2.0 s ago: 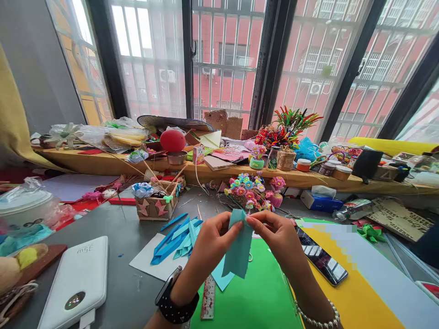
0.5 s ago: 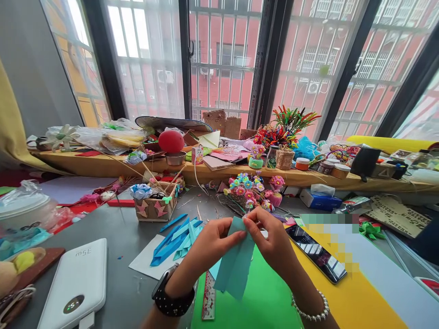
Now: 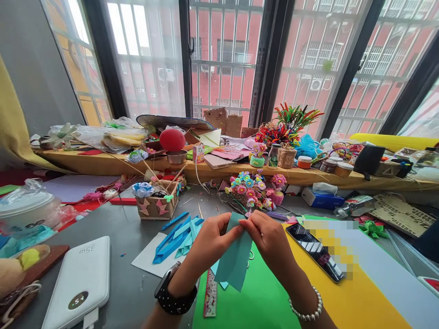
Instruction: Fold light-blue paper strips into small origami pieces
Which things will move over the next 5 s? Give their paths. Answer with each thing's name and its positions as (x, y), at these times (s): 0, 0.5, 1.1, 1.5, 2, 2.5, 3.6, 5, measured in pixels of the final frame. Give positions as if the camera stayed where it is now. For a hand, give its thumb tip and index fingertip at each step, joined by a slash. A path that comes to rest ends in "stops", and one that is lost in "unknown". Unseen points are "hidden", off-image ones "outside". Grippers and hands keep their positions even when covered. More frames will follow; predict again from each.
light-blue folded paper strip: (235, 252) (233, 249) (235, 236) (242, 194) (235, 196) (239, 199) (243, 201) (229, 209)
left hand: (246, 226)/(241, 235) (244, 224)/(239, 232) (244, 227)/(240, 230) (244, 215)/(239, 211) (241, 214)/(243, 216) (241, 218)/(243, 216) (249, 227)/(236, 207) (246, 224)/(241, 227)
right hand: (242, 219)/(251, 237) (244, 222)/(250, 236) (249, 216)/(254, 225) (255, 207)/(260, 213) (250, 211)/(251, 222) (253, 223)/(244, 220) (249, 220)/(249, 225) (247, 216)/(250, 230)

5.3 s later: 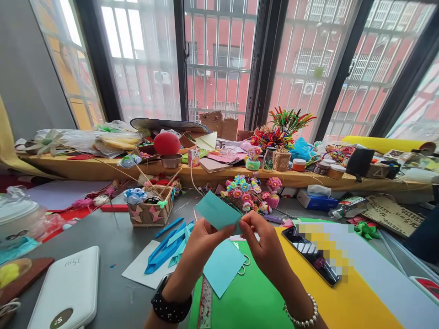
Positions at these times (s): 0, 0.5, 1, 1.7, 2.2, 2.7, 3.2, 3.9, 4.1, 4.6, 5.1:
light-blue folded paper strip: (219, 213) (217, 215) (227, 223) (220, 219) (217, 215) (236, 237) (237, 241) (239, 243) (233, 241) stops
left hand: (239, 225)/(238, 218) (241, 224)/(239, 217) (245, 233)/(242, 225) (242, 230)/(240, 226) (240, 230)/(234, 220) (241, 231)/(241, 229) (239, 225)/(238, 243) (239, 225)/(237, 241) (235, 223)/(233, 239) stops
right hand: (241, 222)/(241, 234) (240, 221)/(242, 236) (245, 218)/(250, 237) (240, 224)/(247, 243) (247, 220)/(257, 241) (244, 224)/(244, 226) (246, 220)/(246, 219) (249, 224)/(239, 218) (246, 228)/(235, 217) (245, 230)/(235, 223) (242, 231)/(235, 224)

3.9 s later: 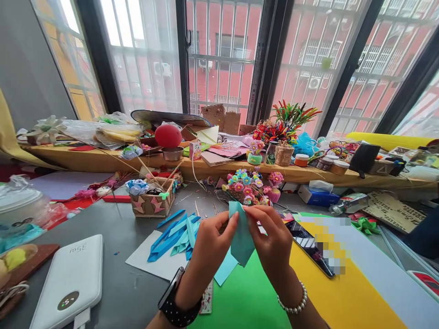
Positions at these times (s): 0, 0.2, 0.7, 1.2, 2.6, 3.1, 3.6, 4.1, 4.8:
light-blue folded paper strip: (241, 234) (235, 233) (232, 232) (232, 233) (233, 236) (234, 239) (234, 241) (236, 242) (234, 239)
left hand: (241, 217)/(239, 233) (237, 215)/(235, 230) (236, 212)/(233, 229) (238, 214)/(234, 228) (246, 223)/(244, 231) (246, 227)/(244, 237) (247, 225)/(239, 240) stops
right hand: (251, 216)/(242, 210) (249, 220)/(238, 209) (247, 222)/(238, 215) (244, 223)/(237, 215) (247, 213)/(244, 224) (246, 215)/(245, 225) (246, 214)/(250, 230) (246, 214)/(251, 229) (249, 213)/(249, 227)

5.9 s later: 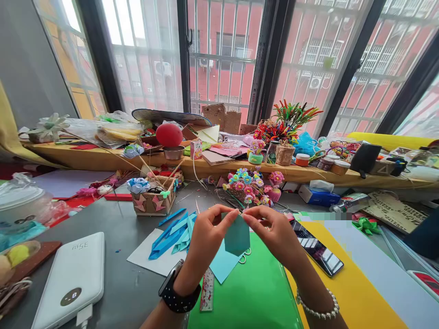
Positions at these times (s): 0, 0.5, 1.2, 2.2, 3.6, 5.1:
light-blue folded paper strip: (237, 233) (238, 222) (235, 214) (228, 194) (241, 195) (238, 194)
left hand: (238, 212)/(235, 217) (235, 207)/(225, 197) (235, 210)/(224, 193) (230, 204)/(214, 187) (247, 219)/(228, 193) (248, 219)/(234, 198)
right hand: (247, 215)/(245, 218) (249, 212)/(243, 213) (253, 210)/(255, 214) (251, 215)/(244, 206) (250, 210)/(250, 216) (247, 211)/(245, 216)

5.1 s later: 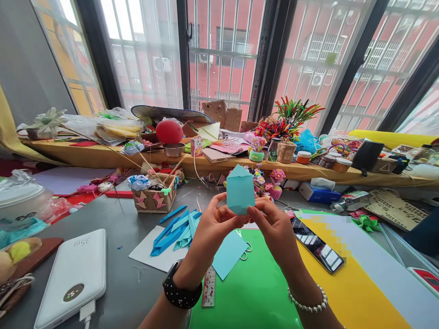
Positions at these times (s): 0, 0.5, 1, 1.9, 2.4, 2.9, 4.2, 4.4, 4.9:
light-blue folded paper strip: (240, 191) (244, 190) (243, 189) (239, 195) (236, 198) (230, 216) (240, 230) (244, 230) (252, 236)
left hand: (250, 216)/(236, 196) (252, 217)/(236, 197) (251, 217)/(235, 197) (251, 217)/(239, 200) (258, 223)/(245, 205) (231, 201)/(223, 191) (240, 207)/(238, 208) (241, 209)/(240, 209) (241, 206)/(249, 209)

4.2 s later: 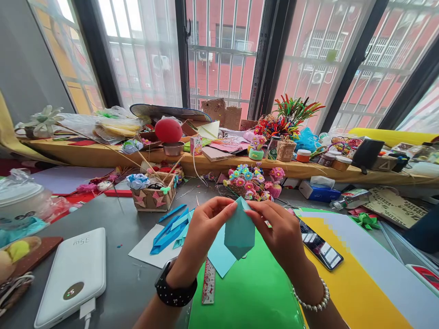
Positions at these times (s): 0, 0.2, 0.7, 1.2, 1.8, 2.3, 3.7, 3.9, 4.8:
light-blue folded paper strip: (239, 228) (243, 229) (250, 235) (246, 229) (246, 230) (245, 232) (241, 236) stops
left hand: (239, 206)/(237, 206) (240, 207)/(239, 207) (240, 205)/(248, 207) (239, 206)/(250, 207) (240, 210)/(248, 208) (239, 211)/(248, 208) (244, 215)/(249, 214) (245, 217)/(249, 214) (240, 209)/(239, 212)

